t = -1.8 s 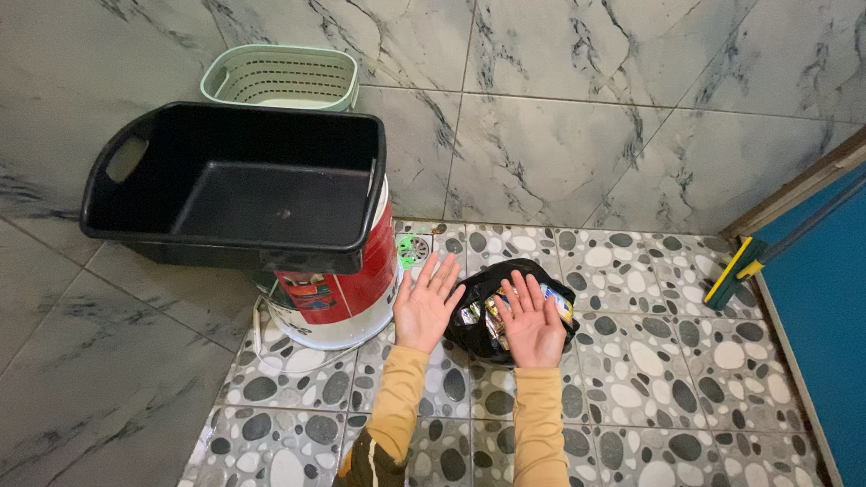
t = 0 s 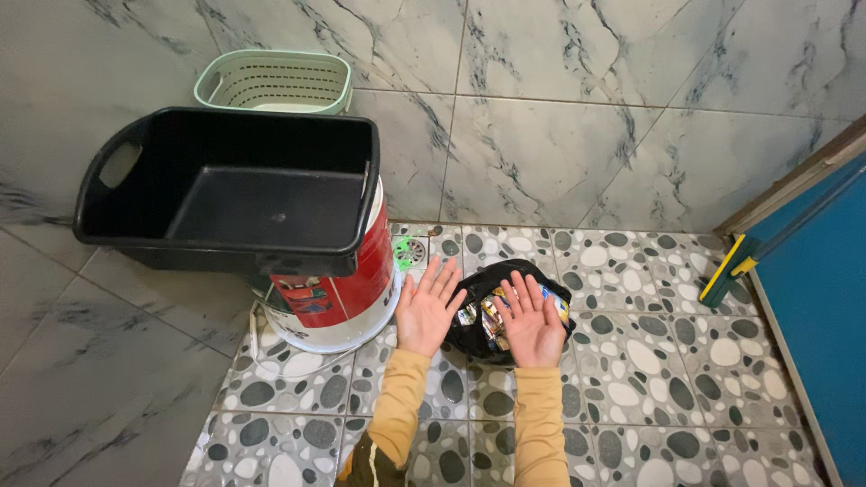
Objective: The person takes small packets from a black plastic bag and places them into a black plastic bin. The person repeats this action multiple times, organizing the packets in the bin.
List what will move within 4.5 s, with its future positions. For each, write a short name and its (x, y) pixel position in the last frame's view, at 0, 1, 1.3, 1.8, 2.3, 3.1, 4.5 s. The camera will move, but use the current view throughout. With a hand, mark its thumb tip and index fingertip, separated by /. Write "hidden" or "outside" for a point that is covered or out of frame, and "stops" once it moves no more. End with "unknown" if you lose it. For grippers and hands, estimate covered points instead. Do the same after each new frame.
stack of colorful detergent packets: (553, 302) (553, 302) (553, 302) (553, 302) (553, 302) (568, 281) (577, 313)
left hand: (408, 275)/(439, 257) (427, 278)/(457, 262) (449, 283)/(478, 269) (486, 302)/(510, 293) (516, 309)/(526, 303) (512, 314)/(530, 311) (507, 323)/(496, 301)
right hand: (552, 295)/(527, 275) (569, 304)/(547, 282) (585, 313)/(563, 292) (597, 330)/(577, 311) (568, 344)/(558, 336) (573, 324)/(575, 310) (563, 298)/(587, 255)

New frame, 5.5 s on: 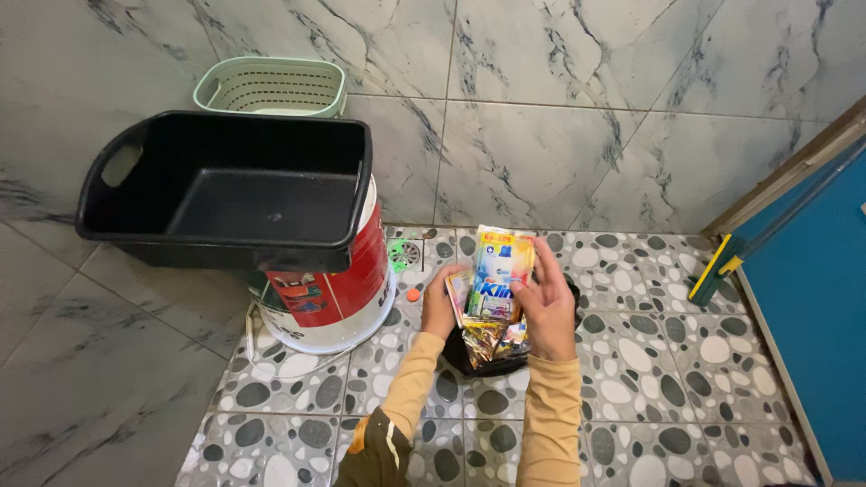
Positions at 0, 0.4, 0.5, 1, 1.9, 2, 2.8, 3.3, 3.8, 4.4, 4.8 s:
stack of colorful detergent packets: (497, 276) (488, 290) (487, 288) (484, 293) (477, 285) (476, 281) (496, 260) (488, 254) (491, 251) (507, 280) (507, 289)
left hand: (463, 286)/(462, 270) (450, 273)/(459, 248) (451, 269)/(456, 246) (452, 265)/(457, 260) (477, 265)/(473, 246) (471, 264)/(471, 240) (485, 270)/(481, 253) (481, 265)/(480, 263) (484, 264)/(482, 260) (495, 285)/(491, 272) (492, 292)/(482, 267)
right hand: (513, 286)/(539, 239) (504, 292)/(518, 255) (499, 292)/(514, 258) (482, 298)/(508, 260) (505, 298)/(506, 278) (505, 295)/(502, 283) (500, 283)/(507, 265) (519, 304)/(512, 265) (495, 316)/(493, 314) (534, 285)/(528, 277) (536, 279)/(526, 264)

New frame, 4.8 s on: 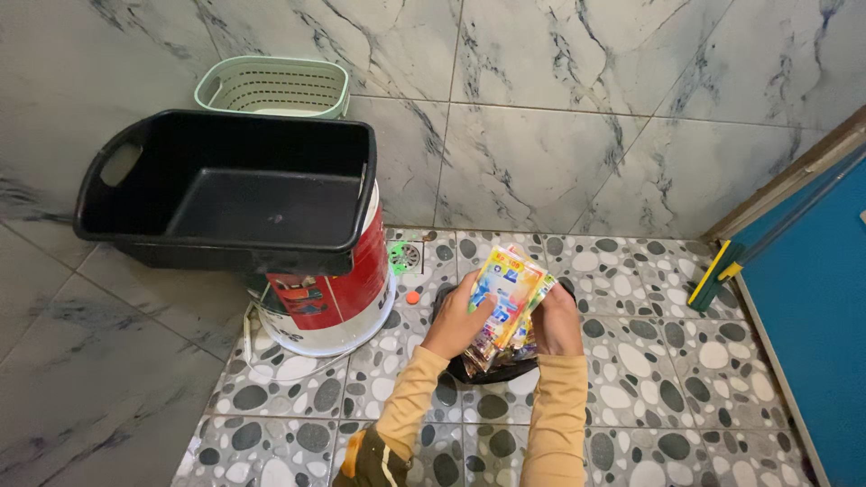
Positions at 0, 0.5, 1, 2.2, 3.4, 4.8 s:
stack of colorful detergent packets: (509, 295) (511, 294) (515, 293) (491, 262) (503, 296) (506, 297)
left hand: (494, 297)/(484, 272) (498, 300)/(482, 264) (502, 300)/(487, 269) (494, 277)/(470, 247) (499, 311)/(475, 271) (502, 310)/(493, 282)
right hand: (537, 285)/(527, 270) (516, 287)/(528, 265) (521, 283)/(539, 250) (493, 337)/(494, 316) (540, 276)/(528, 267) (553, 288)/(522, 272)

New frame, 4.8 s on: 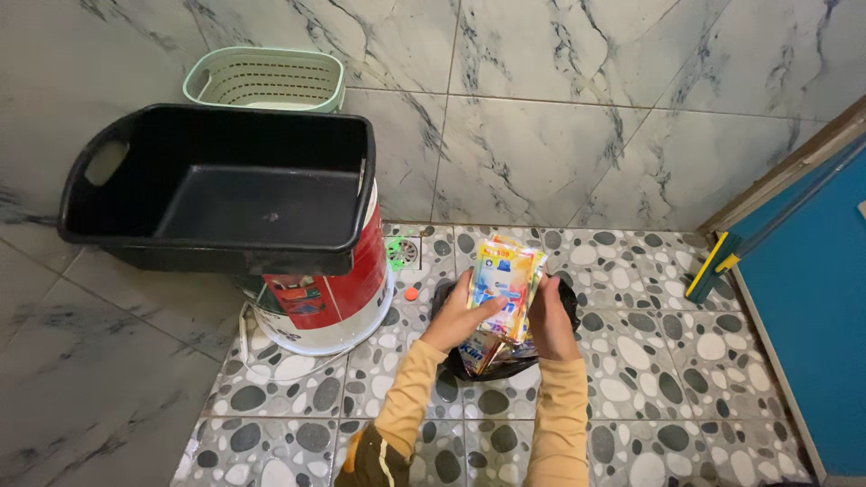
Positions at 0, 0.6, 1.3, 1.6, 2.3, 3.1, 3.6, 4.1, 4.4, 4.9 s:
stack of colorful detergent packets: (505, 287) (489, 270) (503, 296) (503, 299) (508, 305) (501, 299) (486, 276) (491, 279) (499, 292) (500, 295)
left hand: (502, 300)/(492, 272) (488, 283)/(475, 255) (499, 311)/(489, 276) (499, 315)/(485, 273) (507, 311)/(477, 271) (505, 308)/(481, 268) (488, 284)/(467, 259) (489, 287)/(474, 258) (499, 301)/(486, 269) (500, 307)/(485, 268)
right hand: (552, 278)/(520, 261) (486, 335)/(478, 329) (530, 290)/(520, 280) (544, 282)/(528, 269) (520, 284)/(541, 253) (551, 283)/(531, 259) (486, 345)/(486, 331) (512, 321)/(509, 313) (533, 295)/(524, 286) (537, 305)/(521, 279)

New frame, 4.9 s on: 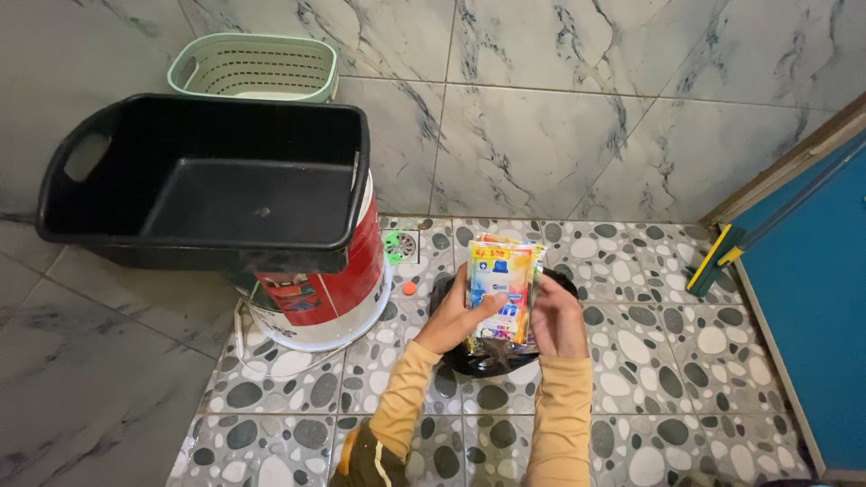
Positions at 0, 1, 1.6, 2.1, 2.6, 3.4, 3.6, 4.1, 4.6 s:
stack of colorful detergent packets: (502, 288) (517, 295) (511, 289) (511, 290) (506, 280) (492, 265) (496, 267) (503, 269) (495, 267)
left hand: (502, 300)/(486, 261) (512, 305)/(504, 267) (506, 303)/(474, 248) (502, 296)/(485, 258) (507, 302)/(497, 270) (490, 282)/(484, 253) (493, 281)/(488, 254) (494, 285)/(487, 258) (491, 277)/(468, 239)
right hand: (540, 298)/(523, 272) (532, 292)/(525, 279) (523, 291)/(517, 278) (520, 282)/(540, 253) (539, 279)/(536, 251) (507, 307)/(479, 309) (534, 290)/(497, 280) (542, 275)/(510, 261) (532, 269)/(502, 250)

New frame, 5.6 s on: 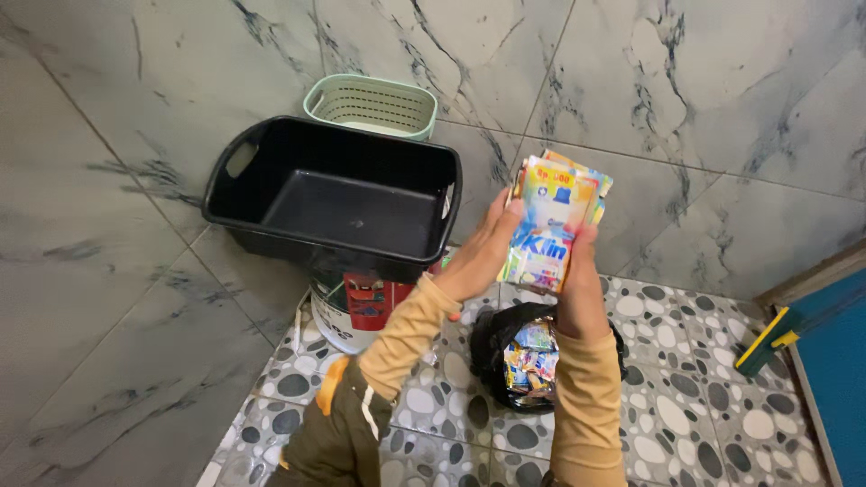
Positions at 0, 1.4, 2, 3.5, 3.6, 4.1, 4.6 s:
stack of colorful detergent packets: (551, 225) (448, 160) (437, 197) (422, 217) stops
left hand: (512, 207)/(511, 187) (423, 147)/(431, 128) (423, 177)/(431, 160) (422, 208)/(395, 187) (420, 217)/(400, 187) (423, 224)/(413, 193) (410, 226)/(397, 170)
right hand: (592, 227)/(549, 211) (456, 160)/(457, 149) (439, 198)/(475, 135) (445, 199)/(448, 188) (446, 196)/(448, 185) (445, 194)/(450, 173) (447, 197)/(455, 169)

